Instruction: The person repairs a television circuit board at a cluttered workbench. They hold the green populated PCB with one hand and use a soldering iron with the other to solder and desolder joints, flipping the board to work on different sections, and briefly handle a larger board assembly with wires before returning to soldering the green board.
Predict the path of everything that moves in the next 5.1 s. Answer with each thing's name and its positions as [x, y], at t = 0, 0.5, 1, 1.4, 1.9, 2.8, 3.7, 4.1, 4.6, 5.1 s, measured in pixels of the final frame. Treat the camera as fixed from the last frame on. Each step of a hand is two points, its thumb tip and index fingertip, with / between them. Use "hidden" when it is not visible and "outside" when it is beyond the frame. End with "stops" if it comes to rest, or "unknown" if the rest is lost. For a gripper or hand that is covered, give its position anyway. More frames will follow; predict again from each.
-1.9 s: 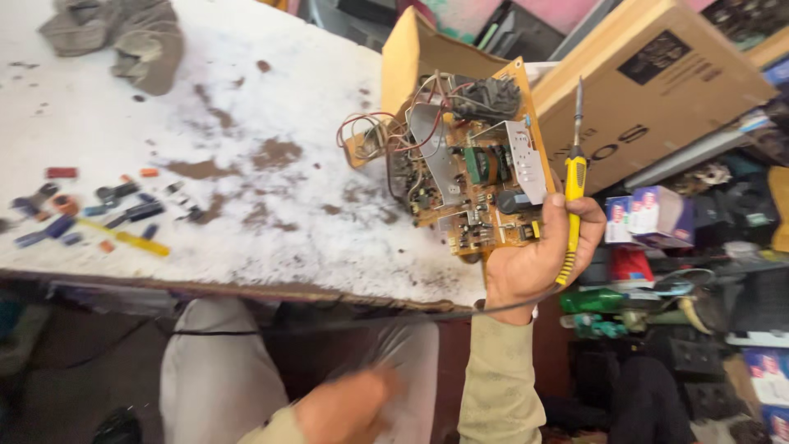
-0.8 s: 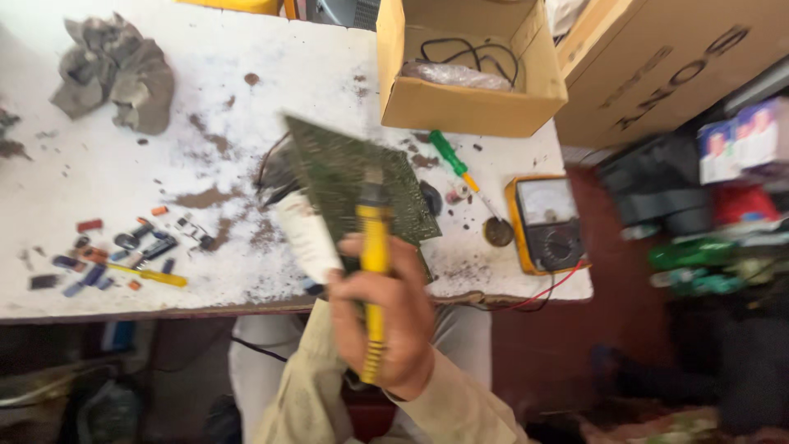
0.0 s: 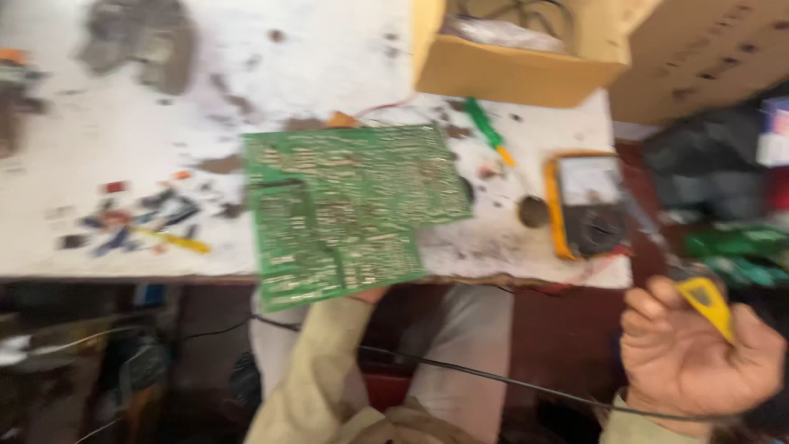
TV circuit board: [351, 207] [330, 210] [353, 203] [357, 196] [357, 194] [353, 193] [322, 169] [332, 154] [451, 117] [485, 75]
yellow soldering iron: [700, 296] [602, 279] [606, 263] [558, 248] [504, 237] [502, 242] [328, 209] [378, 191] [600, 178] [670, 102]
left hand: [371, 195]/[392, 179] [395, 115]/[424, 102] [350, 199]/[375, 189] [335, 190]/[372, 167] [340, 190]/[372, 173] [331, 187]/[367, 165] [307, 225]/[306, 200] [135, 212]/[117, 186] [374, 248]/[328, 188] [434, 195]/[409, 119]
right hand: [749, 318]/[694, 292] [613, 266]/[608, 282] [615, 249]/[610, 260] [572, 249]/[557, 234] [520, 227]/[505, 232] [520, 236]/[506, 240] [304, 255]/[304, 236] [344, 221]/[361, 211] [597, 174]/[588, 160] [690, 72]/[678, 49]

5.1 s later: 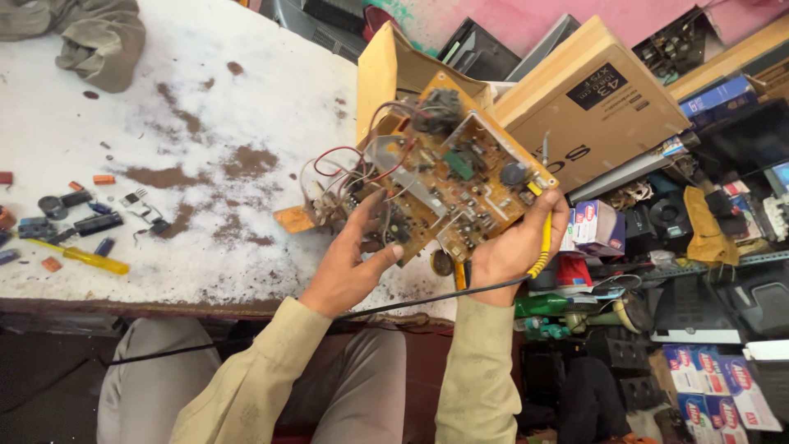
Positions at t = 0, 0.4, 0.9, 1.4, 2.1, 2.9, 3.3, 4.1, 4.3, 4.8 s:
TV circuit board: [444, 173] [439, 168] [437, 170] [431, 172] [442, 189] [403, 228] [358, 238] [331, 252] stops
yellow soldering iron: [545, 210] [547, 201] [538, 209] [532, 217] [528, 247] [474, 301] [380, 322] [461, 355] [443, 345] [421, 332]
left hand: [399, 251]/[379, 190] [392, 245]/[376, 189] [402, 253]/[408, 222] [419, 224]/[427, 210] [410, 226]/[412, 221] [324, 253]/[353, 255] [251, 229]/[313, 220] [238, 243]/[306, 233] [240, 244]/[306, 234] [253, 240]/[309, 230]
right hand: [555, 196]/[547, 183] [554, 184]/[551, 177] [543, 188]/[539, 180] [541, 199]/[535, 193] [536, 236]/[529, 224] [447, 315]/[456, 294] [327, 337]/[358, 328] [481, 357]/[463, 342] [459, 343]/[447, 334] [432, 329]/[424, 323]

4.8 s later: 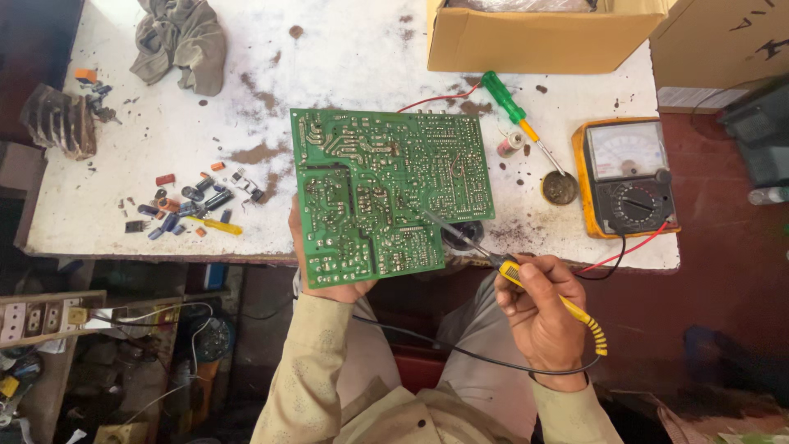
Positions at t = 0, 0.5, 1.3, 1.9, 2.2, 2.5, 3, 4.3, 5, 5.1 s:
yellow soldering iron: [515, 273] [508, 270] [494, 290] [492, 294] [486, 302] [490, 296] [500, 275] [521, 248] [531, 261] [531, 261]
right hand: [531, 270]/[520, 262] [522, 262]/[508, 262] [490, 282]/[489, 270] [485, 287]/[485, 275] [476, 295]/[479, 284] [485, 290]/[486, 279] [514, 267]/[505, 264] [536, 236]/[524, 247] [550, 251]/[542, 261] [548, 251]/[541, 261]

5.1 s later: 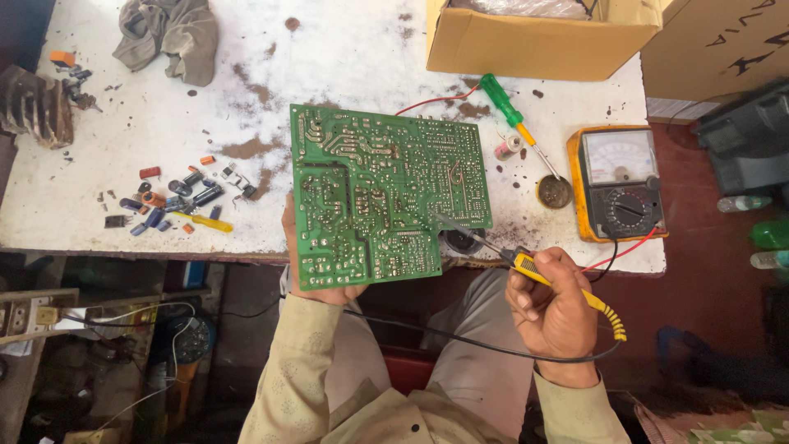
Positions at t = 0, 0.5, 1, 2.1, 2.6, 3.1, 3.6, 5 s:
TV circuit board: [385, 191] [383, 191] [385, 192] [384, 194] [380, 152] [503, 106] [506, 98] [370, 192]
yellow soldering iron: [530, 266] [516, 264] [515, 264] [539, 288] [606, 300] [645, 161] [673, 149] [311, 259]
left hand: [290, 190]/[341, 175] [287, 189]/[342, 173] [289, 192]/[341, 174] [285, 197]/[342, 178] [309, 155]/[386, 140] [473, 132]/[492, 139] [490, 207]/[482, 142] [271, 224]/[317, 207]
right hand: [547, 258]/[540, 267] [534, 255]/[526, 264] [530, 254]/[524, 265] [550, 274]/[540, 287] [639, 340]/[615, 291] [639, 131]/[643, 99] [682, 101]/[658, 68] [283, 308]/[290, 275]

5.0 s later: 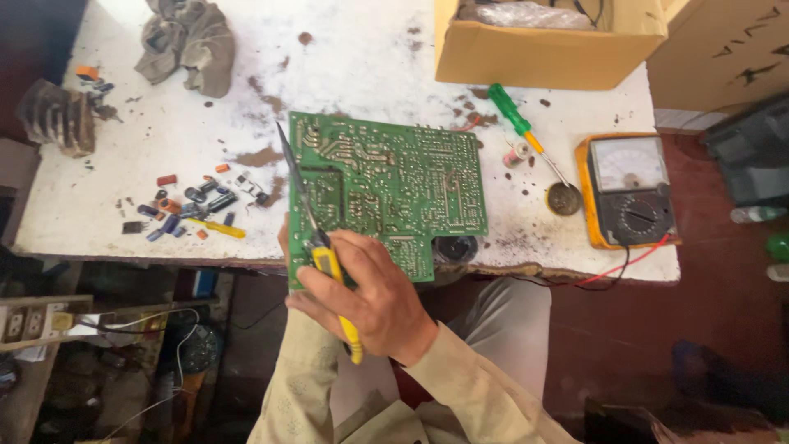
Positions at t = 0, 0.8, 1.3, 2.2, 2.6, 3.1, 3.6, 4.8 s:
yellow soldering iron: [325, 259] [511, 273] [502, 276] [501, 285] [513, 265] [515, 250] [516, 247] [518, 257]
left hand: [284, 229]/[330, 211] [295, 214]/[331, 191] [294, 211]/[330, 191] [290, 219]/[333, 195] stops
right hand: [297, 308]/[305, 274] [533, 267]/[515, 261] [512, 270]/[500, 260] [513, 278]/[501, 268] [532, 256]/[517, 256] [529, 236]/[513, 248] [526, 233]/[512, 247] [534, 244]/[524, 250]

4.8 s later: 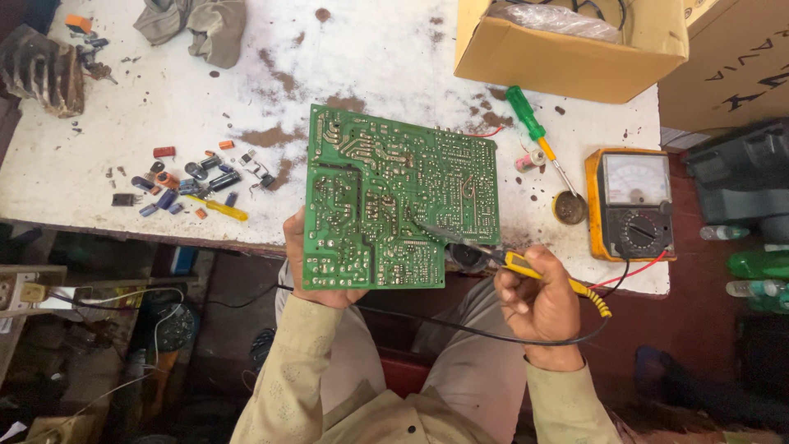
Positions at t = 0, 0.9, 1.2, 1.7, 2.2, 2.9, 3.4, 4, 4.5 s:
yellow soldering iron: [520, 264] [527, 271] [527, 276] [518, 277] [518, 279] [520, 280] [519, 278] [570, 314] [527, 304]
right hand: [537, 253]/[526, 258] [549, 263]/[535, 267] [550, 267]/[536, 273] [538, 267]/[523, 271] [539, 272]/[524, 273] [542, 272]/[527, 274] [537, 268]/[526, 275] [583, 306]/[572, 314] [547, 300]/[531, 297]

